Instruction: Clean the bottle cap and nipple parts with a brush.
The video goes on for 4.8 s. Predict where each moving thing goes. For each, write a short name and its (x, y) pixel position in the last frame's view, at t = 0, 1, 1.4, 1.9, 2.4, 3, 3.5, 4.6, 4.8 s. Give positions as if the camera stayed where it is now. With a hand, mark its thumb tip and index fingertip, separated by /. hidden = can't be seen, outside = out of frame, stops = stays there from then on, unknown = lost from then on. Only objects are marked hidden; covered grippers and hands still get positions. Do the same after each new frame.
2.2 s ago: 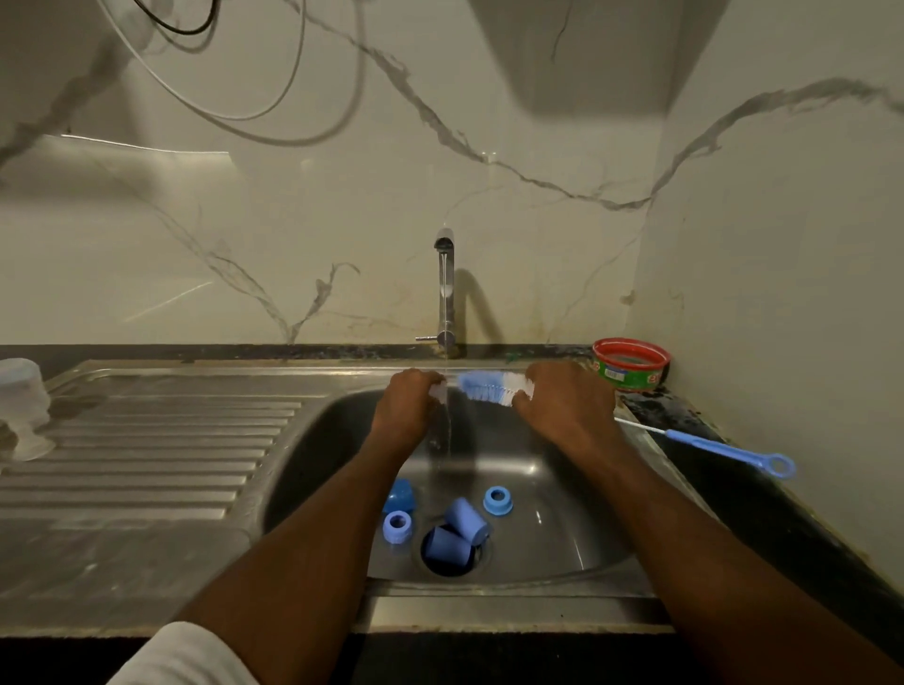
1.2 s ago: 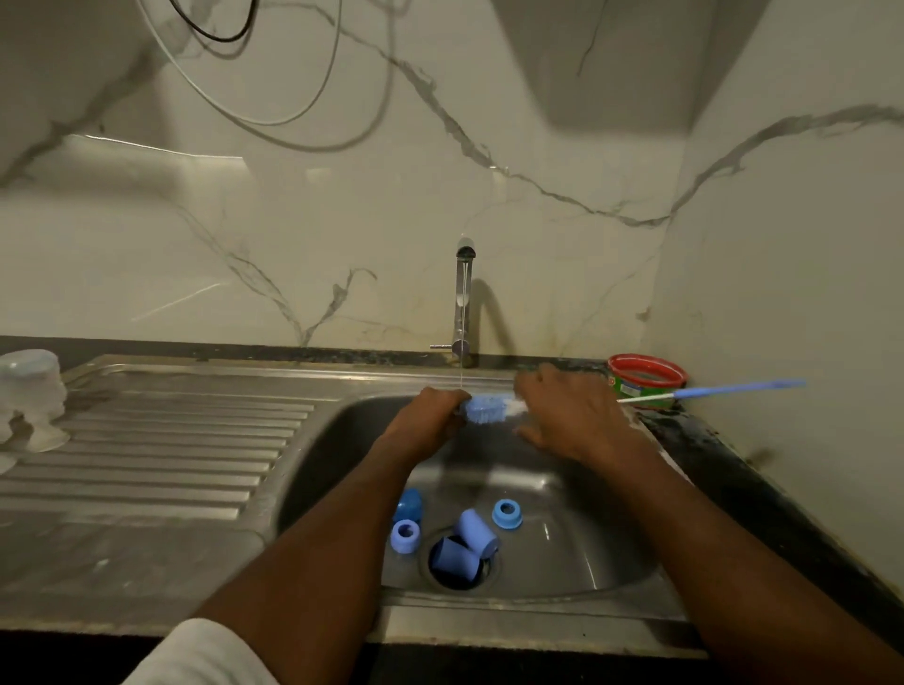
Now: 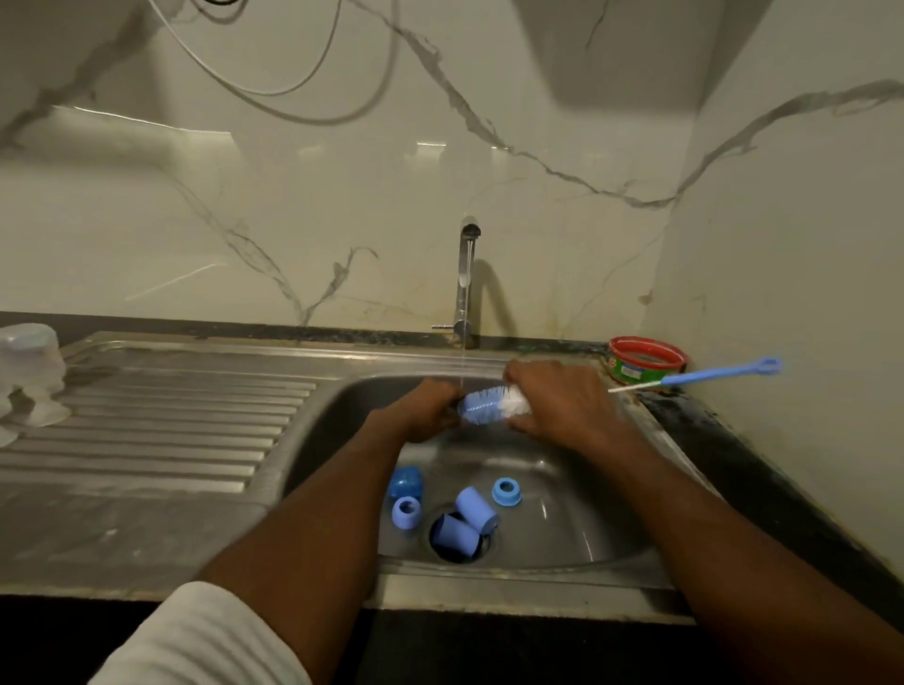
blue and white bottle brush: (496, 405) (493, 393) (498, 405) (494, 419) (499, 409) (497, 383) (500, 385) (501, 390) (512, 385)
left hand: (461, 419)/(467, 402) (463, 396)/(461, 381) (468, 405)/(466, 386) (462, 412)/(465, 395) (469, 406)/(470, 391) (472, 387)/(470, 370) (469, 397)/(468, 377) (472, 379)/(465, 373) (461, 386)/(458, 377)
right hand: (500, 416)/(508, 382) (519, 430)/(504, 373) (501, 425)/(502, 391) (502, 436)/(500, 405) (516, 404)/(515, 398) (513, 385)/(520, 372) (505, 403)/(517, 366) (515, 393)/(522, 393) (535, 390)/(542, 400)

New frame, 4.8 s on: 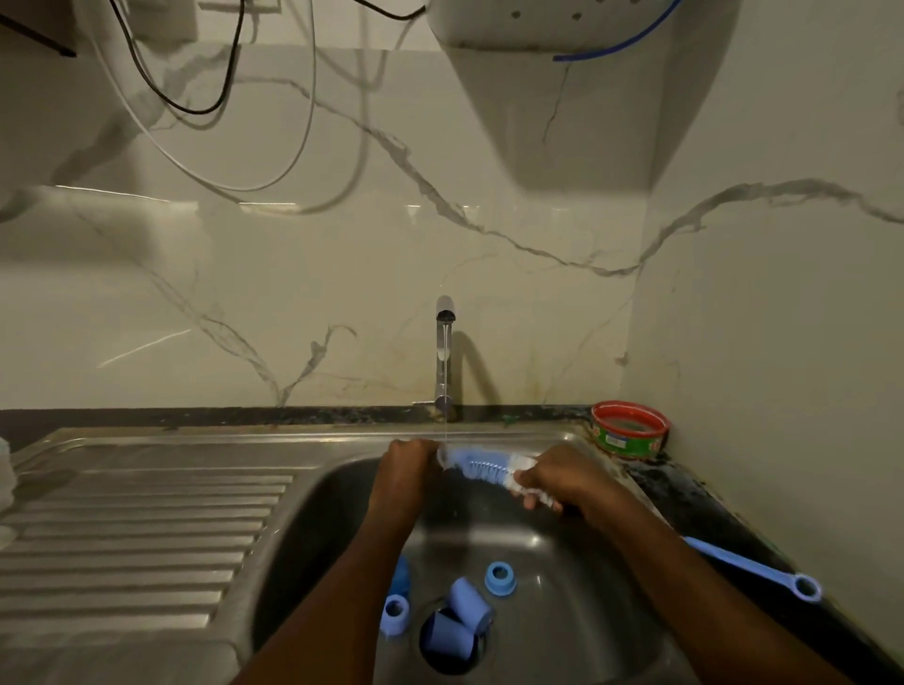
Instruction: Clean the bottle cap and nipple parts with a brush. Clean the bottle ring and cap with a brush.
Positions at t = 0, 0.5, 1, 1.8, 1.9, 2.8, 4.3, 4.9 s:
blue and white bottle brush: (497, 468) (511, 487) (508, 488) (485, 506) (480, 489) (476, 463) (76, 448) (176, 447)
clear silicone bottle nipple: (442, 456) (438, 444) (447, 445) (436, 494) (432, 489) (422, 469) hidden hidden
left hand: (446, 467)/(442, 457) (447, 456)/(441, 447) (453, 456)/(438, 435) (437, 485)/(427, 481) (427, 479)/(422, 476) (416, 483)/(411, 476) (28, 475)/(32, 446) (102, 471)/(101, 443)
right hand: (521, 472)/(529, 481) (532, 502)/(536, 484) (525, 504)/(532, 487) (510, 514)/(517, 490) (505, 496)/(512, 476) (504, 486)/(513, 478) (100, 450)/(138, 443) (201, 462)/(219, 448)

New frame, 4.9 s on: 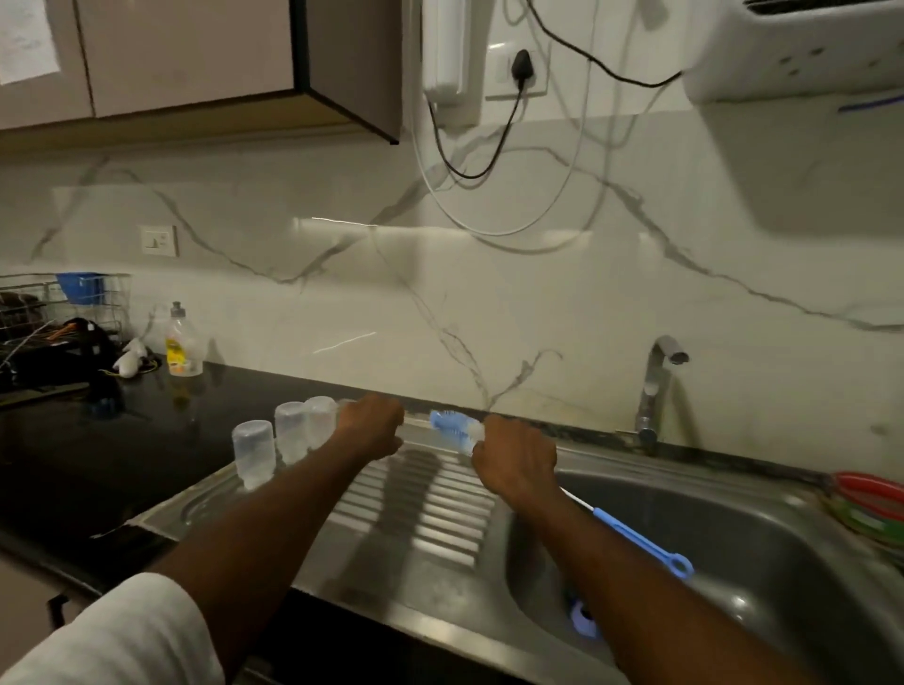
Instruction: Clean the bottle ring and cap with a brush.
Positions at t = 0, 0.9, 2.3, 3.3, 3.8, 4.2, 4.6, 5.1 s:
blue and white bottle brush: (460, 429) (686, 559) (682, 554) (680, 556) (680, 562) (678, 560) (680, 537) (684, 548)
translucent dark blue bottle cap: (599, 589) (599, 589) (620, 567) (615, 571) (611, 585) (607, 598) stops
left hand: (402, 436)/(399, 416) (602, 580)/(613, 564) (618, 537)/(598, 552) (598, 588)/(592, 543) (596, 580)/(595, 553) (586, 569)/(590, 545) (601, 570)/(606, 558) (600, 632)/(595, 600)
right hand: (478, 444)/(485, 437) (713, 558)/(721, 545) (707, 561)/(721, 558) (707, 564)/(722, 568) (707, 570)/(725, 574) (703, 564)/(718, 562) (707, 545)/(720, 538) (716, 556)/(723, 548)

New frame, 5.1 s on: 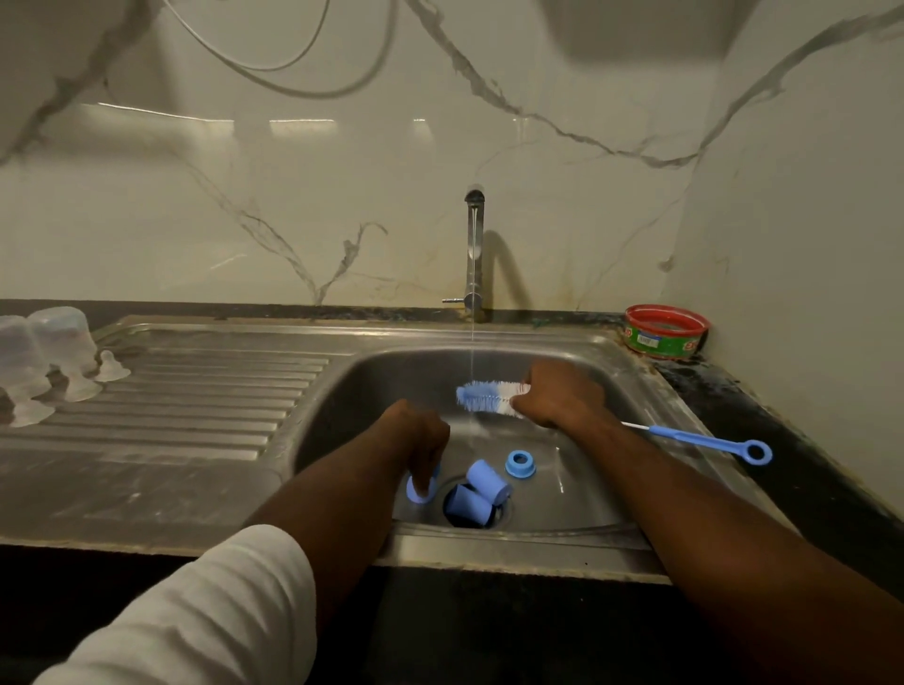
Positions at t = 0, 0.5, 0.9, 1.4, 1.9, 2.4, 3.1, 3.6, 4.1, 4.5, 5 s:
blue and white bottle brush: (494, 397) (503, 394) (521, 350) (498, 329) (502, 325) (497, 317) (507, 318) (503, 323) (500, 327) (504, 329) (492, 331)
lavender-blue bottle ring: (420, 489) (452, 411) (476, 353) (476, 339) (478, 333) (476, 323) (484, 323) (479, 325) (473, 328) (482, 332) (474, 339)
left hand: (423, 491)/(423, 464) (453, 431)/(441, 430) (486, 361)/(470, 350) (493, 345)/(476, 329) (490, 340)/(484, 335) (480, 323)/(489, 323) (478, 317)/(489, 321) (475, 316)/(484, 319) (462, 322)/(474, 328) (475, 320)/(486, 329) (474, 325)/(479, 335)
right hand: (520, 397)/(528, 389) (527, 389)/(537, 379) (542, 363)/(557, 352) (520, 342)/(534, 332) (527, 337)/(538, 332) (518, 331)/(531, 322) (524, 334)/(538, 330) (520, 341)/(531, 335) (514, 347)/(528, 343) (522, 346)/(534, 342) (506, 349)/(517, 346)

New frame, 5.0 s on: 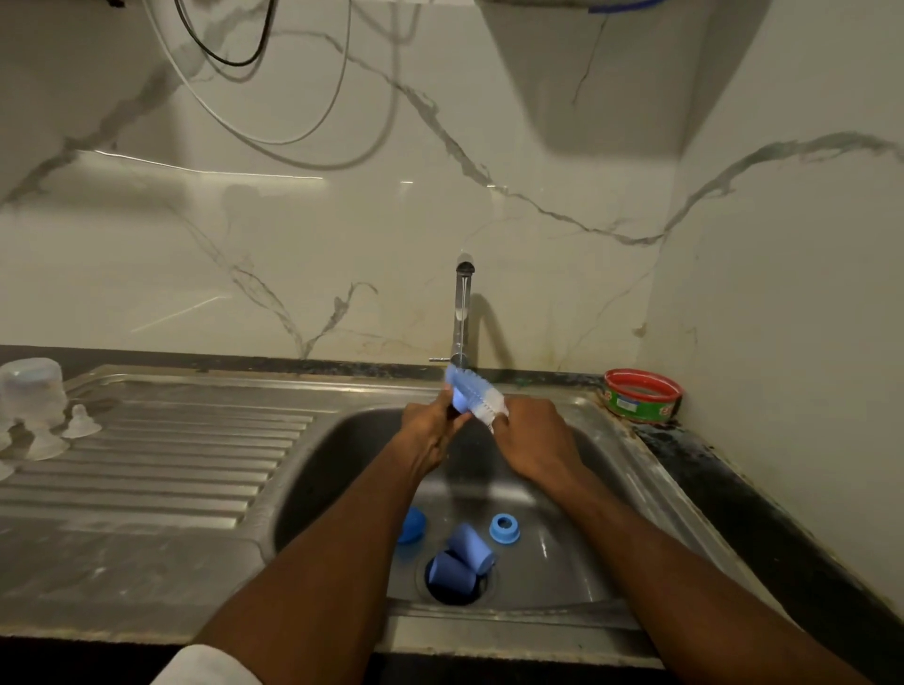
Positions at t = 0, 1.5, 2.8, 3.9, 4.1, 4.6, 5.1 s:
blue and white bottle brush: (479, 394) (474, 383) (496, 389) (498, 377) (490, 376) (468, 364) (477, 379)
lavender-blue bottle ring: (460, 400) (466, 395) (476, 391) (489, 397) (480, 391) (457, 379) (461, 391)
left hand: (462, 387)/(466, 396) (461, 379)/(472, 390) (472, 381)/(483, 387) (492, 397)/(490, 396) (484, 396)/(487, 395) (459, 388)/(477, 382) (463, 395)/(476, 387)
right hand: (493, 412)/(503, 408) (490, 406)/(501, 400) (509, 410)/(521, 404) (509, 408)/(524, 394) (505, 413)/(517, 398) (493, 390)/(501, 382) (500, 392)/(506, 387)

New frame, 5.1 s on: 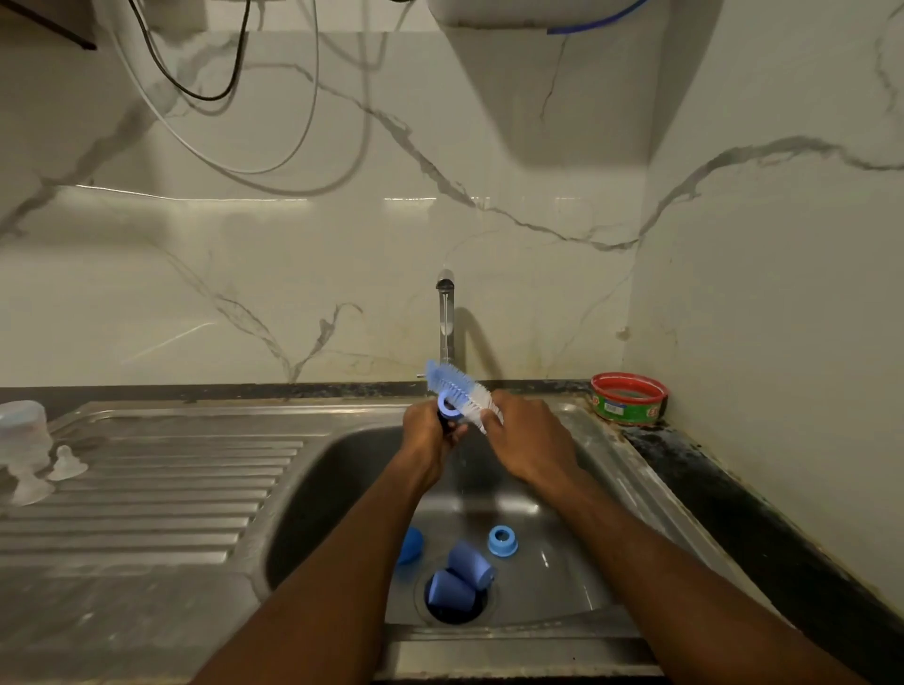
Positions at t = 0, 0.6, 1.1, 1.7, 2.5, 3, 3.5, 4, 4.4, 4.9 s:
blue and white bottle brush: (463, 393) (455, 391) (482, 388) (487, 428) (490, 429) (489, 422) (490, 425) (483, 427) (480, 420) (498, 417)
lavender-blue bottle ring: (449, 405) (456, 422) (461, 436) (446, 431) (448, 428) (455, 417) (454, 419) (444, 415) (444, 414) (459, 414)
left hand: (451, 409)/(463, 400) (465, 417)/(478, 417) (463, 434)/(461, 440) (454, 448)/(451, 416) (460, 446)/(453, 415) (456, 413)/(451, 393) (452, 402)/(454, 417) (441, 396)/(450, 411) (438, 393)/(451, 408) (451, 397)/(462, 412)
right hand: (486, 405)/(492, 399) (477, 413)/(485, 403) (512, 402)/(520, 389) (507, 422)/(522, 412) (508, 425)/(528, 417) (511, 430)/(512, 414) (504, 421)/(509, 408) (494, 421)/(502, 403) (495, 414)/(501, 399) (513, 413)/(524, 402)

